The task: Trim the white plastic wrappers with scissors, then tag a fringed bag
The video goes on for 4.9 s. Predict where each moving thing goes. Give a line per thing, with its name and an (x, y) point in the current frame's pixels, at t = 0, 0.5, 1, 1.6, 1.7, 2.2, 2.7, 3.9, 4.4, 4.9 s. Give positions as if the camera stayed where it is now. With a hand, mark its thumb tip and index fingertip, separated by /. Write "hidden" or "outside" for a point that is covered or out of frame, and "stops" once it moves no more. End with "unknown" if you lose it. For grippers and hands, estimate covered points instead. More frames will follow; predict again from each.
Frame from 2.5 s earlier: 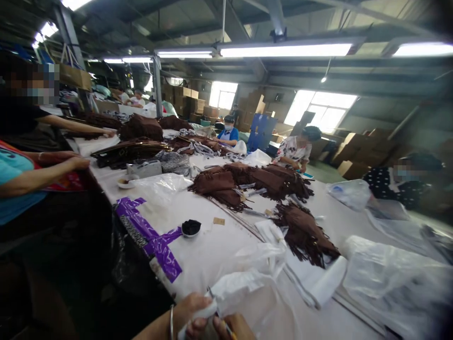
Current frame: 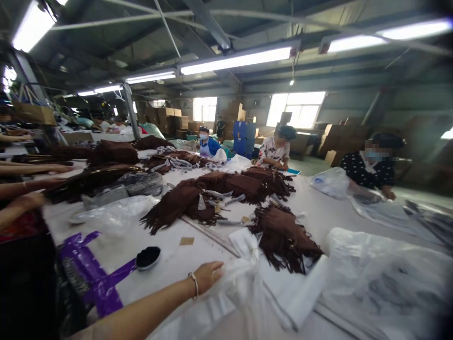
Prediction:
long bundle of white plastic wrappers: (230, 283) (208, 314) (212, 294) (120, 297) (76, 317) outside outside (195, 256) (206, 299) outside
left hand: (226, 272)/(227, 266) (190, 309)/(191, 304) (191, 305)/(193, 311) (158, 266)/(182, 248) (122, 294)/(154, 272) outside/(79, 338) outside outside outside outside

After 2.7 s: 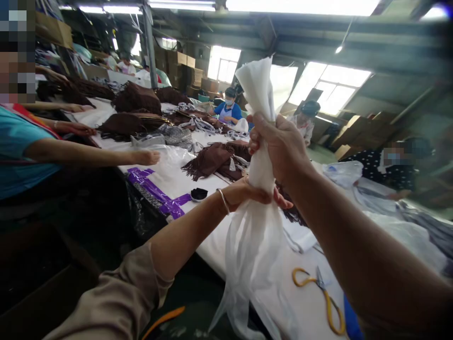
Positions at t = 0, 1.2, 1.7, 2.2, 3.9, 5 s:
long bundle of white plastic wrappers: (258, 198) (288, 187) (287, 212) (255, 243) (263, 241) (255, 253)
left hand: (273, 203)/(277, 198) (268, 258)/(269, 254) (245, 269)/(243, 275) (232, 272)/(226, 281) unknown

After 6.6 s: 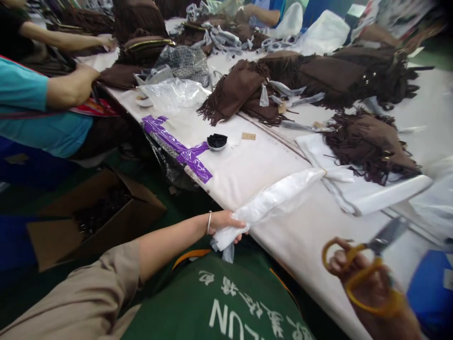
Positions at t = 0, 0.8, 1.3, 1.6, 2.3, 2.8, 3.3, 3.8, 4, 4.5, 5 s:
yellow-handled scissors: hidden (273, 270) (265, 253) (265, 250) (262, 247) (263, 232) (256, 224) (258, 219) (259, 218) (255, 215) (258, 217)
long bundle of white plastic wrappers: (273, 200) (274, 202) (276, 202) (275, 200) (275, 199) (276, 195) (272, 190) (271, 188) (271, 188) (272, 184) (273, 184)
left hand: (248, 226)/(247, 233) (244, 227)/(244, 233) (245, 228)/(247, 236) (245, 226)/(245, 235) (242, 222)/(241, 232) (241, 216)/(241, 225) (238, 210)/(237, 220) (239, 205)/(238, 215) stops

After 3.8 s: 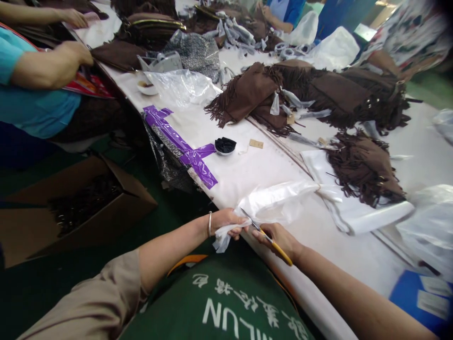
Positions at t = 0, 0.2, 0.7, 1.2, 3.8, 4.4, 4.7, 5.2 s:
yellow-handled scissors: (268, 237) (268, 237) (263, 232) (270, 237) (279, 207) (267, 240) (251, 243) (240, 263)
short bunch of white plastic wrapper pieces: hidden hidden hidden hidden (246, 213) (235, 256) (224, 258) (188, 238)
left hand: (250, 222)/(248, 232) (249, 224)/(245, 234) (248, 221)/(245, 232) (251, 224)/(246, 231) (242, 201)/(239, 199) (237, 227)/(244, 245) (238, 268)/(238, 272) (198, 240)/(209, 244)
right hand: (253, 235)/(263, 244) (252, 235)/(259, 244) (248, 229)/(257, 237) (259, 234)/(258, 240) (261, 211)/(256, 202) (250, 245)/(247, 235) (241, 244)/(239, 234) (229, 268)/(227, 261)

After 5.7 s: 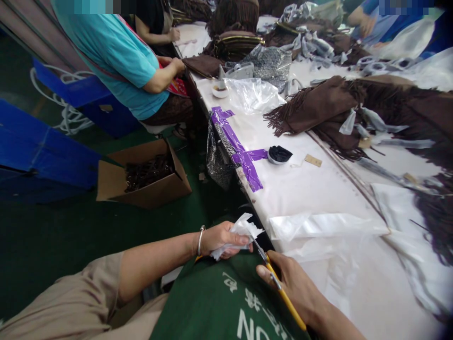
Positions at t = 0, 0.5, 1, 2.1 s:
yellow-handled scissors: (275, 276) (259, 268) (265, 269) (264, 287)
short bunch of white plastic wrapper pieces: (237, 235) (225, 239) (223, 241) (229, 272)
left hand: (250, 241)/(251, 251) (238, 243)/(240, 253) (236, 248)/(240, 259) (240, 286)/(241, 303)
right hand: (259, 271)/(268, 276) (245, 266)/(259, 274) (251, 268)/(253, 271) (248, 290)/(256, 279)

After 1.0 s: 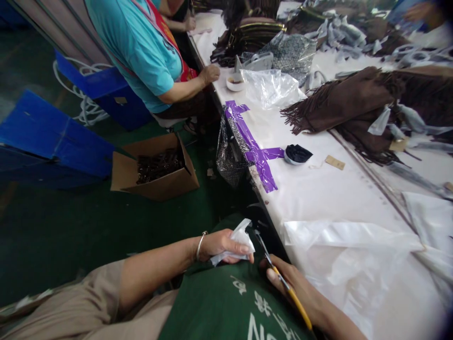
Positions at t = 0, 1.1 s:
yellow-handled scissors: (280, 277) (279, 296)
short bunch of white plastic wrapper pieces: (236, 243) (244, 277)
left hand: (250, 252)/(254, 263) (256, 295)/(255, 312)
right hand: (265, 274)/(266, 277) (263, 298)/(269, 286)

